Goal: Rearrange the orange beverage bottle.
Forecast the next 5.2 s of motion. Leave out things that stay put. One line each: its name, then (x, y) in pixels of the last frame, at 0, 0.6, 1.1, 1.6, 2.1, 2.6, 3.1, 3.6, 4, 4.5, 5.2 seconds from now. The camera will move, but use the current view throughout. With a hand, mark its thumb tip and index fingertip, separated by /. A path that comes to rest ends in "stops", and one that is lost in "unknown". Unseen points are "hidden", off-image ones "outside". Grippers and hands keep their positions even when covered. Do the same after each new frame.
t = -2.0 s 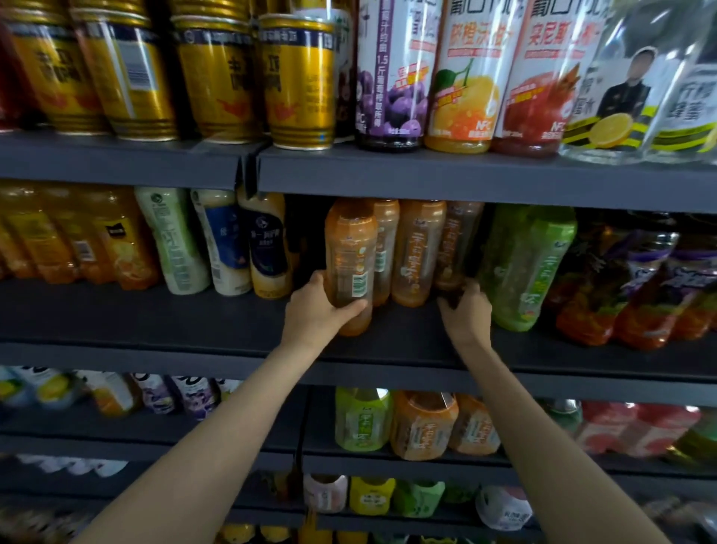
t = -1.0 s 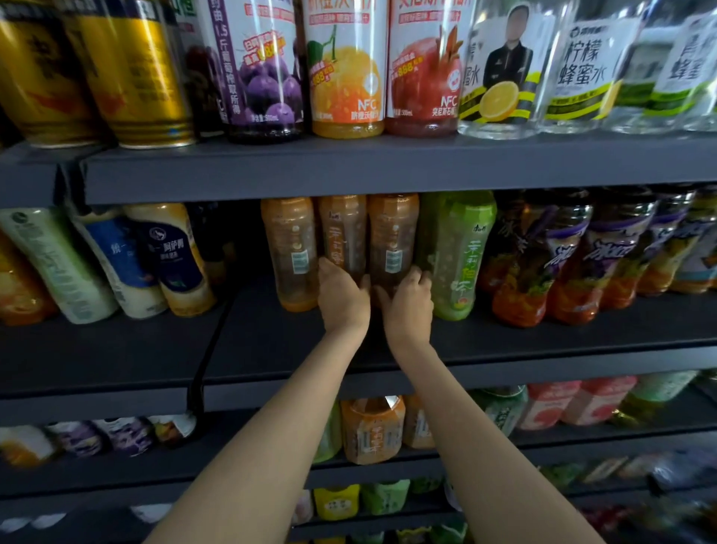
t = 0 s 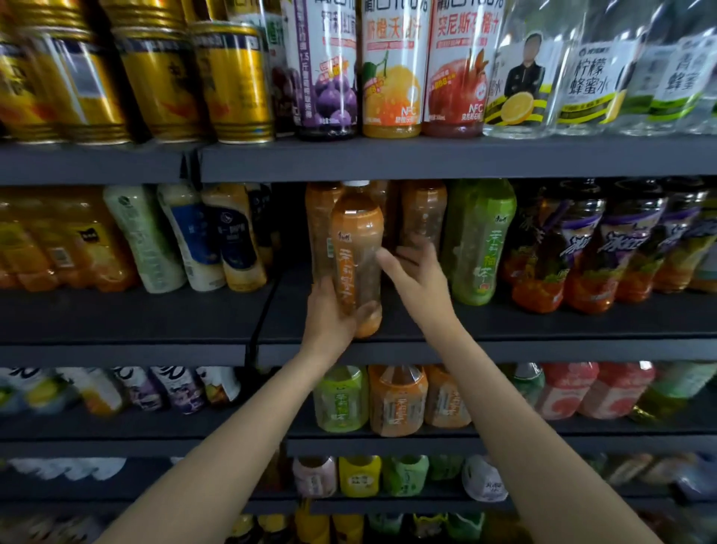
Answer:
orange tea bottle with white cap: (357, 262) (278, 279) (263, 289) (282, 299) (274, 279) (264, 273) (264, 250) (265, 243) (263, 245) (149, 250) (149, 250)
orange tea bottle with white cap: hidden (309, 213) (309, 213) (309, 213) (309, 213) (309, 213) (309, 213) (342, 215) (316, 232) (190, 294) (144, 313)
left hand: (377, 299)/(344, 271) (276, 323)/(258, 283) (265, 333)/(272, 290) (291, 335)/(292, 294) (318, 327)/(299, 276) (323, 320)/(295, 277) (306, 281)/(275, 254) (310, 280)/(279, 252) (307, 282)/(279, 254) (318, 315)/(339, 307) (297, 315)/(273, 265)
right hand: (377, 255)/(409, 234) (316, 232)/(345, 249) (315, 252)/(339, 251) (309, 307)/(335, 270) (306, 301)/(322, 257) (281, 287)/(317, 236) (356, 255)/(380, 236) (372, 236)/(395, 219) (350, 259)/(388, 242) (328, 308)/(355, 263) (344, 246)/(369, 256)

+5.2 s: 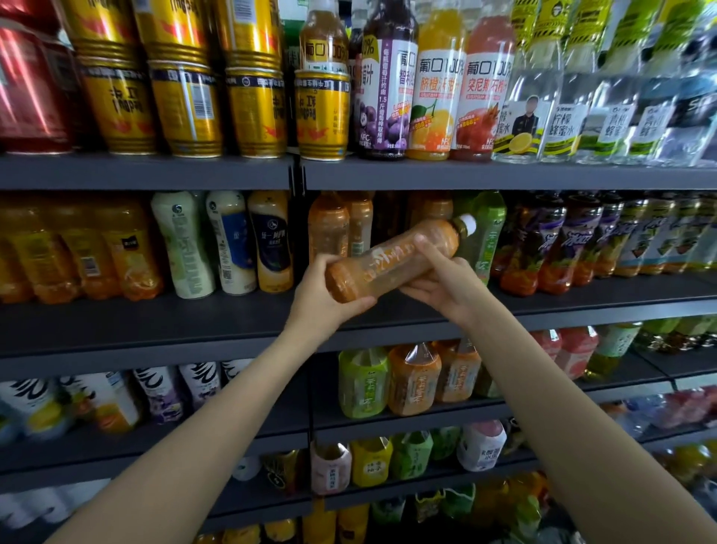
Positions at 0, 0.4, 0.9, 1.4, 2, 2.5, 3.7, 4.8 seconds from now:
orange tea bottle with white cap: (397, 260) (403, 271) (410, 273) (354, 267) (311, 252) stops
orange tea bottle with white cap: hidden hidden hidden hidden hidden hidden (388, 218) (407, 264)
left hand: (375, 296)/(346, 258) (383, 312)/(368, 257) (390, 325)/(377, 279) (365, 307)/(340, 268) (325, 276)/(289, 257) (325, 275)/(300, 250) (324, 281)/(302, 251) (393, 294)/(379, 279)
right hand: (411, 239)/(414, 250) (417, 255)/(417, 258) (406, 289)/(415, 246) (360, 289)/(363, 239) (377, 267)/(393, 254) (385, 237)/(395, 223) (382, 241)/(399, 233) (401, 262)/(402, 246)

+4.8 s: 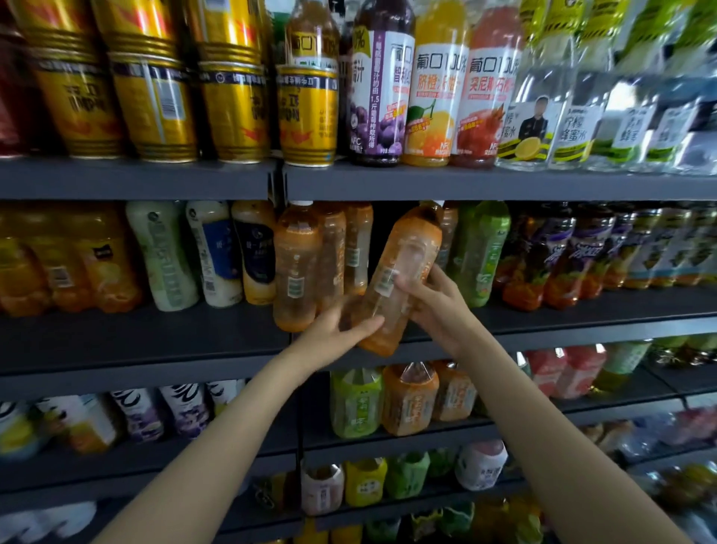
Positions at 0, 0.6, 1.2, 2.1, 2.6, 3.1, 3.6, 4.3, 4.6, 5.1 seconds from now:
orange tea bottle with white cap: (297, 267) (297, 267) (297, 267) (297, 267) (296, 268) (298, 267) (298, 266) (300, 264) (360, 267) (402, 251)
orange tea bottle with white cap: (401, 280) (393, 299) (413, 288) (394, 271) (438, 277) (407, 260) (387, 244) (387, 231) (387, 231) hidden
left hand: (385, 315)/(371, 295) (372, 344)/(365, 307) (376, 319)/(363, 287) (397, 321)/(366, 273) (303, 274)/(278, 252) (316, 279)/(280, 260) (316, 283)/(278, 262) (318, 283)/(281, 265) (375, 285)/(341, 267) (342, 280)/(307, 252)
right hand: (394, 279)/(397, 260) (395, 292)/(398, 262) (419, 258)/(425, 249) (388, 287)/(414, 231) (437, 261)/(436, 260) (388, 266)/(423, 253) (387, 276)/(401, 274) (381, 277)/(391, 269) (364, 276)/(369, 256) (390, 276)/(419, 252)

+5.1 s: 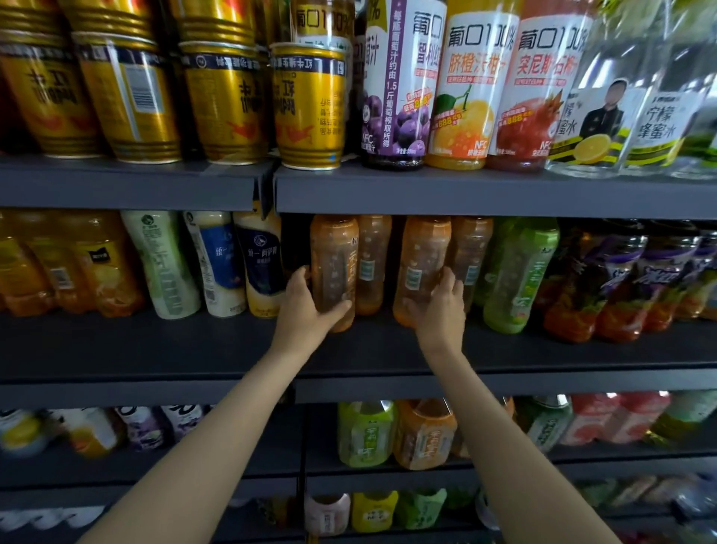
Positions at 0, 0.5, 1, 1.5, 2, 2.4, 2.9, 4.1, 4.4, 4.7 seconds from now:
orange tea bottle with white cap: (373, 265) (373, 265) (373, 263) (373, 261) (371, 261) (357, 275) (331, 335) (314, 398) (286, 422) (144, 469)
orange tea bottle with white cap: (334, 271) (335, 272) (365, 278) (429, 272) (422, 263) stops
orange tea bottle with white cap: (421, 270) (408, 253) (398, 248) stops
left hand: (351, 298)/(314, 263) (334, 307)/(314, 286) (379, 307)/(350, 274) (372, 278)/(346, 253) (382, 278)/(352, 259) (367, 298)/(345, 272) (344, 349)/(312, 324) (337, 423)/(338, 360) (318, 437)/(298, 378) (211, 487)/(214, 421)
right hand: (409, 294)/(445, 267) (396, 280)/(426, 269) (427, 298)/(438, 278) (405, 308)/(438, 284) (397, 293)/(442, 278) (408, 300)/(442, 286) (309, 307)/(351, 300) (316, 384)/(339, 325) (329, 302)/(337, 316) (183, 346)/(218, 343)

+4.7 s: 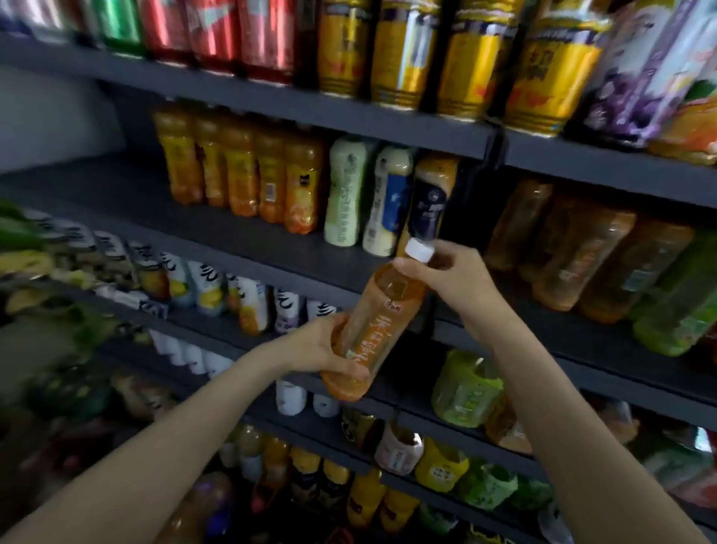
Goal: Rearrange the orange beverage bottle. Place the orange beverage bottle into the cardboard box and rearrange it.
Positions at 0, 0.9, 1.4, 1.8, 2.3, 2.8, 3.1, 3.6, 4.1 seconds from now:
orange tea bottle with white cap: (378, 323) outside outside outside outside hidden hidden hidden hidden
orange tea bottle with white cap: (518, 225) (518, 225) (518, 225) (518, 225) (518, 225) (518, 225) (518, 225) (516, 229) (499, 227)
left hand: (370, 371)/(371, 328) outside outside outside outside (37, 259)/(50, 244) (272, 249)/(280, 233) (427, 260)/(432, 245) (423, 263)/(425, 250)
right hand: (391, 256)/(403, 265) outside outside outside outside (127, 237)/(144, 228) (398, 269)/(407, 265) (488, 255)/(525, 245) (472, 242)/(515, 239)

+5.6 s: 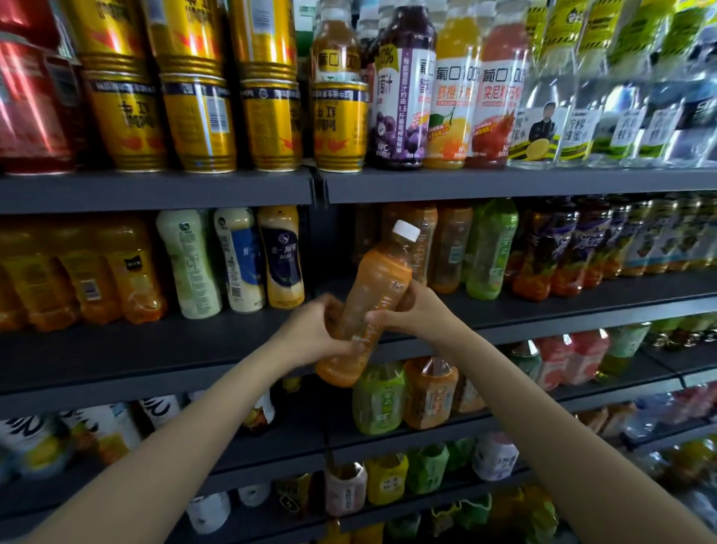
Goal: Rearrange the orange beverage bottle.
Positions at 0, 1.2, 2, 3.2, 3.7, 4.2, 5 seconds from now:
orange tea bottle with white cap: (369, 306) (397, 261) (342, 255) (332, 252) (337, 245) stops
orange tea bottle with white cap: (366, 232) (366, 232) (366, 232) (376, 254) (384, 267) (394, 284) (409, 272)
left hand: (368, 345)/(349, 310) (397, 299)/(368, 267) (343, 280)/(324, 263) (327, 278)/(306, 263) (372, 313)/(359, 285) (370, 320)/(358, 266) (376, 330)/(361, 289)
right hand: (363, 315)/(369, 289) (378, 268)/(392, 228) (371, 277)/(379, 253) (359, 293)/(385, 279) (364, 281)/(380, 271) (384, 271)/(387, 281) (406, 278)/(397, 260)

